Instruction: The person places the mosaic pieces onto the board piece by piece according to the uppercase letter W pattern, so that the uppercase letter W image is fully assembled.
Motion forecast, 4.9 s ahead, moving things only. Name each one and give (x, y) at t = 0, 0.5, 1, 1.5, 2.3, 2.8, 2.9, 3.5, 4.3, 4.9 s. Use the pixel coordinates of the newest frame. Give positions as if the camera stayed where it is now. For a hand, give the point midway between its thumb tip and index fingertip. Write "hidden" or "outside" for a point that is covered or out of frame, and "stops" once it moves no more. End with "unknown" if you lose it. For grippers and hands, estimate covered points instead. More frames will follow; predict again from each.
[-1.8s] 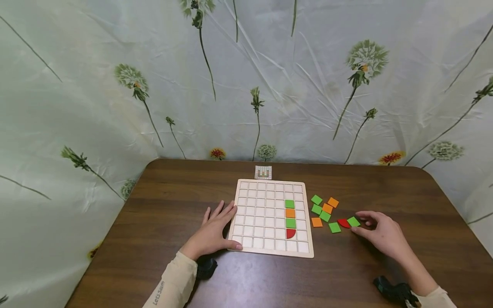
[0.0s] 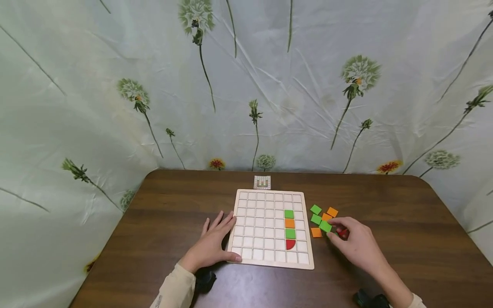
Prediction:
green square tile: (326, 227) (305, 232) (291, 237) (284, 241) (281, 245) stops
right hand: (327, 231) (305, 236) (291, 240) (284, 244) (282, 246) (281, 245) (281, 245) (296, 241) (323, 232) (327, 232)

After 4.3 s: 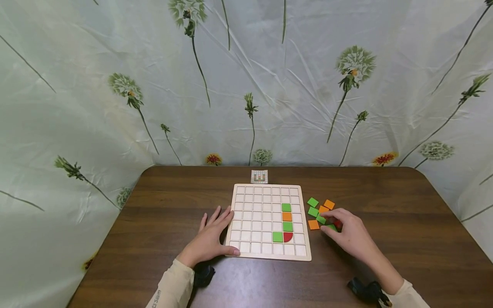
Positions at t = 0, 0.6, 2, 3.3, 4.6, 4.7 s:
right hand: (320, 224) (324, 224) (321, 224) (330, 228) (332, 208) (332, 207)

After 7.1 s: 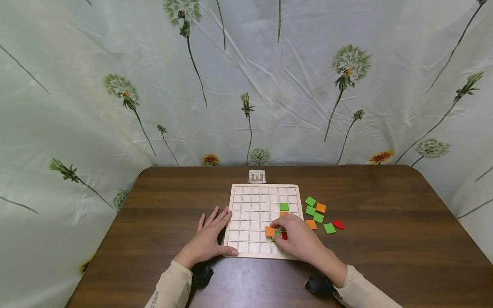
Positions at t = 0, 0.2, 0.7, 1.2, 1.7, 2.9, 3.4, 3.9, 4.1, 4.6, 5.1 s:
right hand: (271, 234) (271, 235) (268, 236) (266, 237) (268, 237) (317, 224) (327, 227) (329, 230) (329, 230) (328, 230) (325, 226)

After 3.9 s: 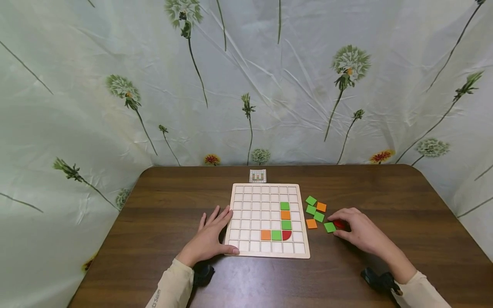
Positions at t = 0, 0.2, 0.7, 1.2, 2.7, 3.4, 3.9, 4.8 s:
green square tile: (330, 227) (330, 226) (329, 226) (325, 222) (295, 222) (278, 221) (271, 220) (266, 224)
right hand: (329, 229) (329, 229) (328, 228) (326, 224) (293, 225) (276, 224) (269, 222) (264, 226)

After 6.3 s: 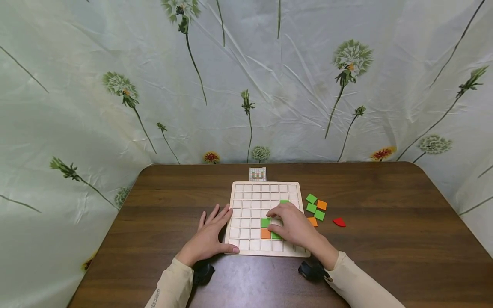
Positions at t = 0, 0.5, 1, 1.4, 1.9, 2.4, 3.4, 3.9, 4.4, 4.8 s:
orange square tile: (321, 205) (321, 205) (321, 205) (321, 205) (321, 205) (322, 205) (323, 204) (322, 202) (314, 201) (304, 202)
right hand: (265, 224) (278, 221) (306, 212) (322, 206) (324, 206) (324, 208) (324, 207) (324, 205) (315, 204) (305, 206)

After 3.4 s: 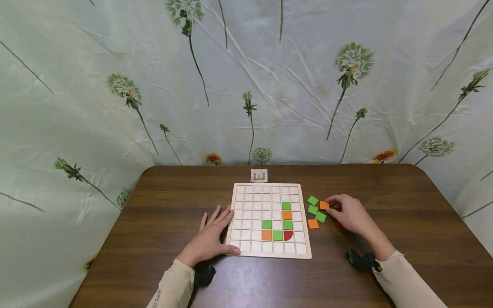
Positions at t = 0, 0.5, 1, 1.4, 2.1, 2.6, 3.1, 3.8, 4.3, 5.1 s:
orange square tile: (324, 205) (324, 203) (315, 202) (305, 204) (287, 206) (279, 207) (273, 211) (267, 213) stops
right hand: (326, 208) (325, 207) (316, 206) (306, 208) (289, 209) (278, 210) (273, 213) (268, 214) (267, 215) (278, 212)

